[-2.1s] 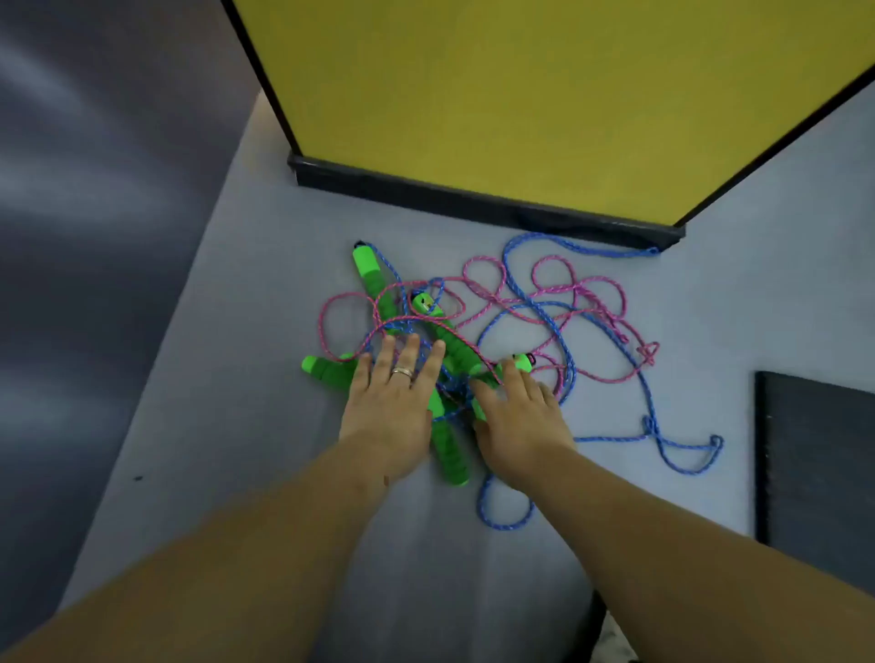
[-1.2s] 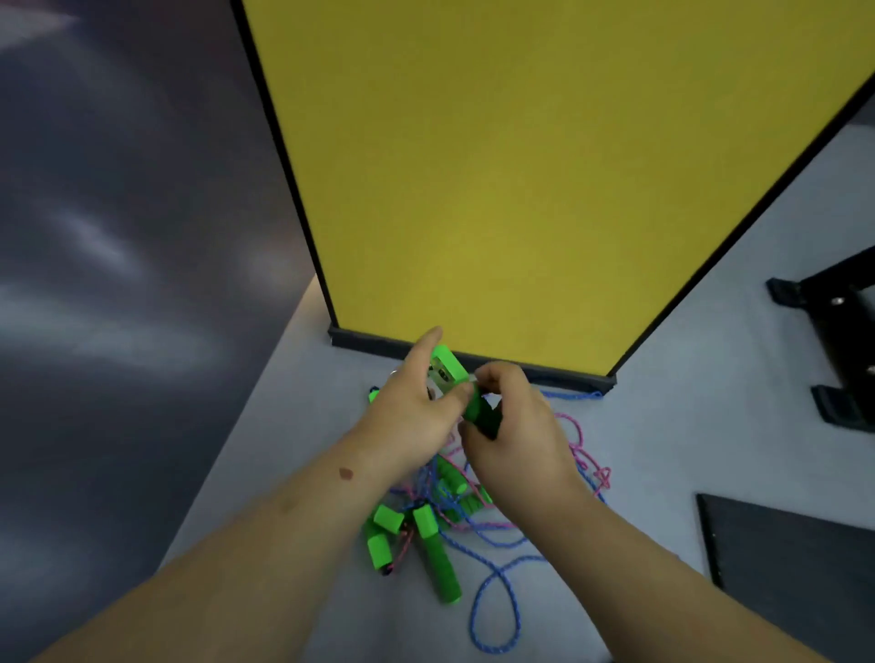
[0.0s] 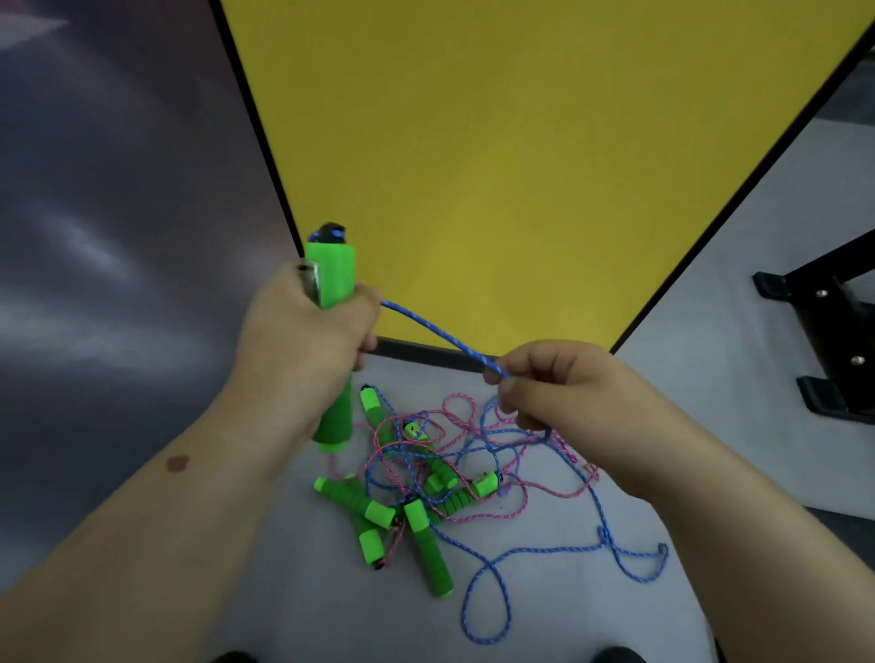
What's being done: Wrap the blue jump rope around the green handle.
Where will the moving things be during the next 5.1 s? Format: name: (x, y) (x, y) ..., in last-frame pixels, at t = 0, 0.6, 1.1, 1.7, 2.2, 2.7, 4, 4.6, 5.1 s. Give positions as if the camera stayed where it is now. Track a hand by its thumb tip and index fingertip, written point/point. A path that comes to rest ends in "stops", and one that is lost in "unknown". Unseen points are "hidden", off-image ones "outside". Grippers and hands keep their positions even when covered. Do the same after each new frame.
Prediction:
blue jump rope with green handles: (334, 328) (385, 364) (441, 403) (390, 379) (386, 363) (407, 376) (383, 363) (392, 353) (384, 347)
left hand: (373, 285)/(361, 296) (420, 306)/(415, 299) (506, 359)/(507, 350) (428, 302)/(428, 315) (424, 293)/(413, 277) (450, 313)/(433, 272) (408, 281)/(378, 252) (420, 274)/(406, 245) (417, 271)/(402, 240)
right hand: (502, 383)/(485, 378) (477, 394)/(483, 373) (492, 356)/(467, 341) (485, 341)/(470, 335) (475, 377)/(460, 385) (464, 360)/(453, 396) (522, 315)/(497, 312) (527, 341)/(529, 303) (472, 349)/(455, 364)

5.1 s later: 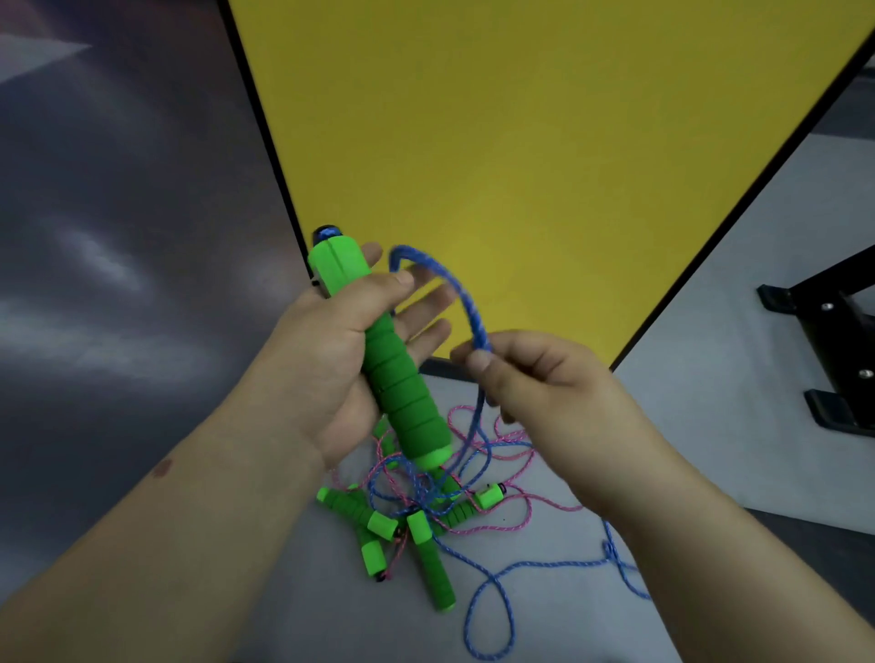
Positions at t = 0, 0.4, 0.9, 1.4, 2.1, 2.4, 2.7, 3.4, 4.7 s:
blue jump rope with green handles: (387, 355) (424, 376) (419, 373) (431, 362) (435, 346) (457, 388) (422, 363) (452, 387) (422, 383)
left hand: (419, 282)/(405, 253) (466, 311)/(430, 246) (461, 300)/(423, 235) (490, 352)/(490, 322) (456, 334)/(449, 305) (518, 341)/(500, 335) (450, 293)/(430, 280) (504, 360)/(486, 305) (453, 302)/(438, 279)
right hand: (472, 358)/(456, 372) (473, 349)/(453, 377) (475, 354)/(457, 373) (505, 302)/(481, 307) (499, 313)/(479, 304) (497, 323)/(469, 322) (484, 346)/(490, 320) (503, 313)/(494, 320) (457, 375)/(485, 360)

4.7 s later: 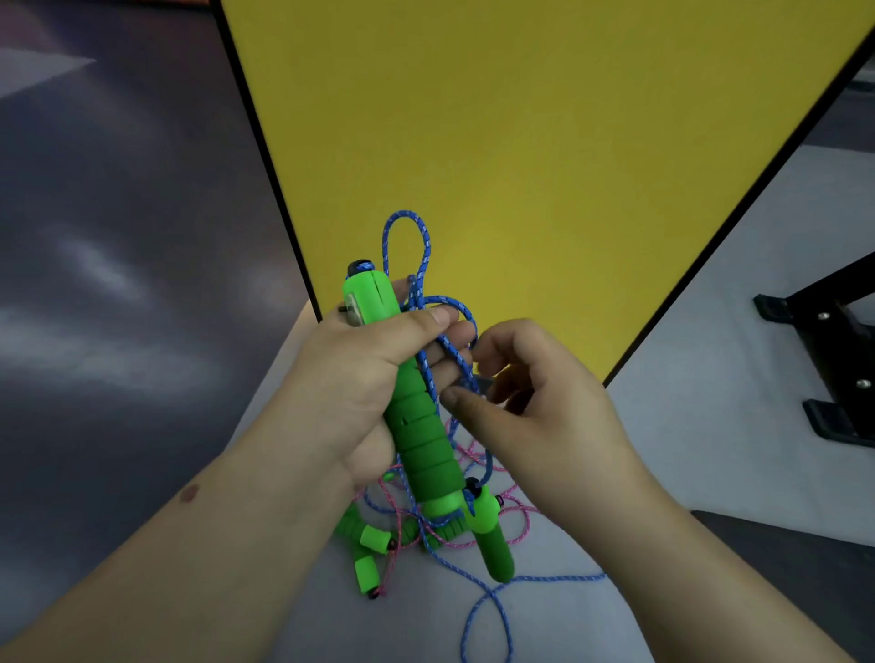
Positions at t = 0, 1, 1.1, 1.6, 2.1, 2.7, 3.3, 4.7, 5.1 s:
blue jump rope with green handles: (414, 396) (406, 393) (412, 404) (435, 396) (456, 380) (422, 404) (471, 398) (442, 401) (402, 375)
left hand: (445, 314)/(430, 292) (433, 307)/(404, 295) (470, 318)/(442, 302) (470, 328)/(428, 269) (482, 336)/(450, 335) (469, 364)/(466, 318) (532, 449)/(468, 244) (490, 404)/(506, 398) (447, 361)/(475, 349)
right hand: (448, 389)/(477, 373) (466, 359)/(454, 361) (472, 351)/(463, 351) (457, 380)/(461, 331) (475, 352)/(471, 330) (466, 385)/(468, 347) (499, 319)/(496, 354) (483, 323)/(472, 373) (541, 307)/(529, 331)

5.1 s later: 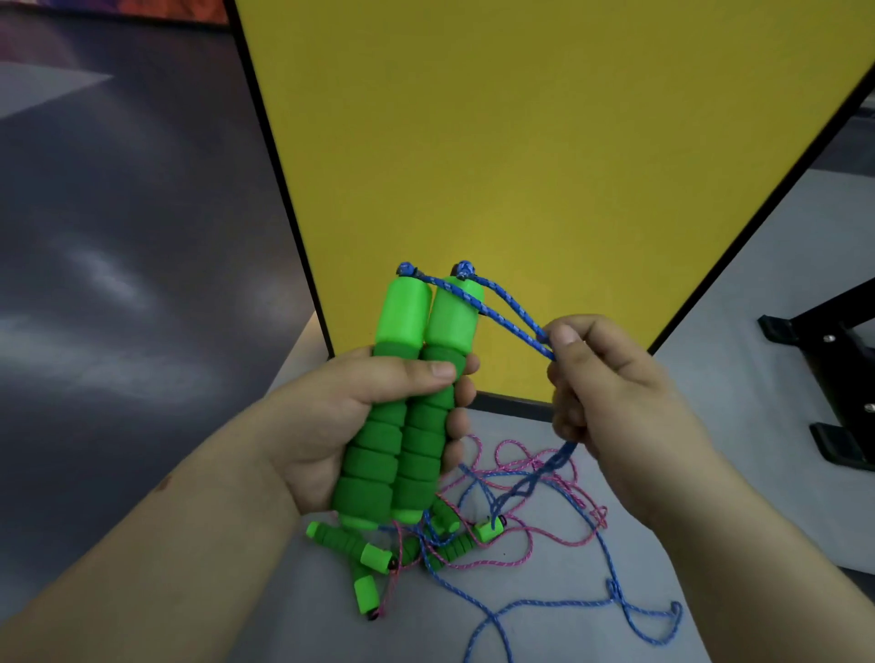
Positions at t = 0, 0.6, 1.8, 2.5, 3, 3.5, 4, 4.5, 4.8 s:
blue jump rope with green handles: (413, 396) (445, 516) (408, 403) (443, 508) (387, 375) (437, 444) (396, 381) (414, 394) (400, 380)
left hand: (459, 384)/(487, 372) (421, 566)/(419, 544) (448, 412)/(448, 410) (422, 539)/(416, 510) (436, 387)/(453, 381) (421, 478)/(413, 475) (426, 450)/(455, 409) (418, 438)/(407, 418) (444, 392)/(461, 378)
right hand: (552, 330)/(539, 354) (458, 441)/(469, 445) (479, 378)/(446, 362) (461, 418)/(460, 423) (491, 371)/(486, 400) (471, 416)/(435, 417) (499, 378)/(493, 418) (476, 392)/(447, 380) (494, 394)/(491, 422)

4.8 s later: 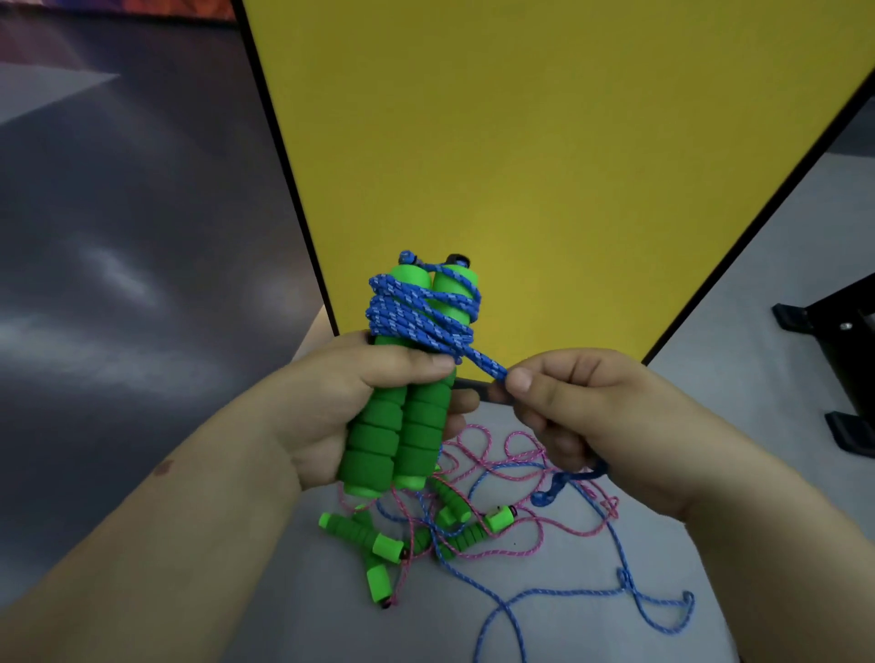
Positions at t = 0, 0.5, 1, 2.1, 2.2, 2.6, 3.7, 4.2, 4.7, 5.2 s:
blue jump rope with green handles: (410, 369) (468, 502) (440, 379) (413, 335) (411, 334) (398, 316) (392, 340) (411, 322) (420, 323) (416, 334)
left hand: (455, 380)/(471, 367) (455, 552)/(475, 494) (479, 436)/(456, 396) (427, 337)/(455, 323) (423, 337)/(449, 316) (430, 301)/(439, 308) (415, 310)/(421, 317) (457, 302)/(450, 309) (446, 306)/(454, 311) (454, 308)/(449, 318)
right hand: (505, 382)/(502, 410) (484, 416)/(494, 424) (451, 403)/(460, 404) (453, 405)/(480, 406) (455, 391)/(479, 397) (465, 372)/(477, 418) (465, 385)/(473, 405) (455, 383)/(487, 391) (478, 361)/(487, 367) (470, 377)/(452, 328)

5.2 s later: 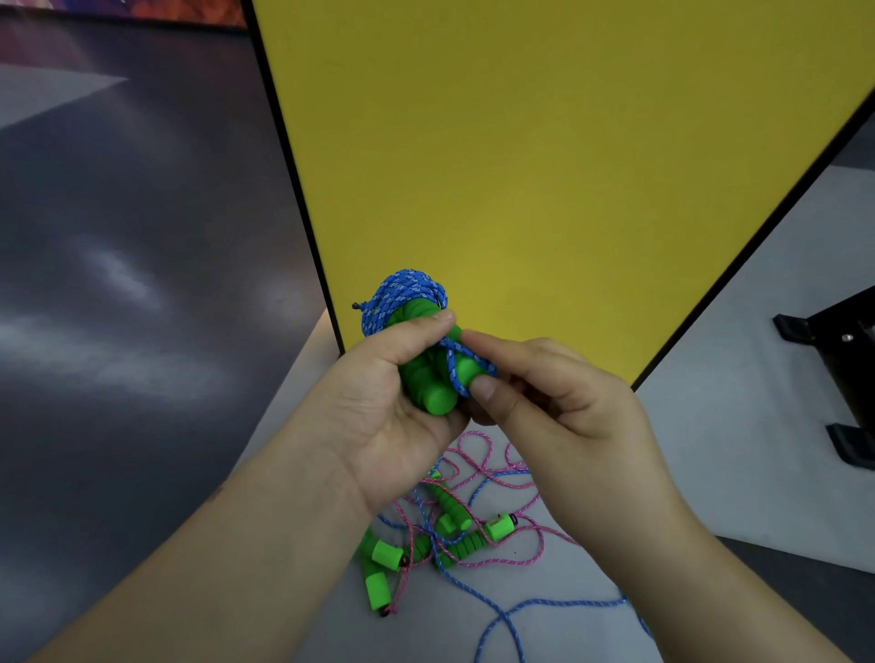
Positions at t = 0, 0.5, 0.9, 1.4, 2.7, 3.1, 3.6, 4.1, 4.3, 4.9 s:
blue jump rope with green handles: (424, 342) (438, 358) (452, 364) (452, 349) (476, 357) (513, 332) (489, 325) (493, 333) (496, 344) (479, 353)
left hand: (462, 316)/(457, 327) (456, 317)/(472, 331) (473, 333)/(488, 350) (472, 324)/(492, 338) (458, 351)/(522, 390) (440, 313)/(478, 319) (443, 310)/(410, 234) (442, 321)/(424, 292) (524, 361)/(486, 265) (485, 336)/(495, 322)
right hand: (478, 386)/(460, 337) (480, 387)/(458, 340) (478, 396)/(464, 344) (491, 373)/(473, 342) (557, 338)/(580, 265) (572, 327)/(592, 290) (534, 361)/(520, 333) (509, 348)/(535, 301) (488, 374)/(505, 315) (510, 353)/(529, 295)

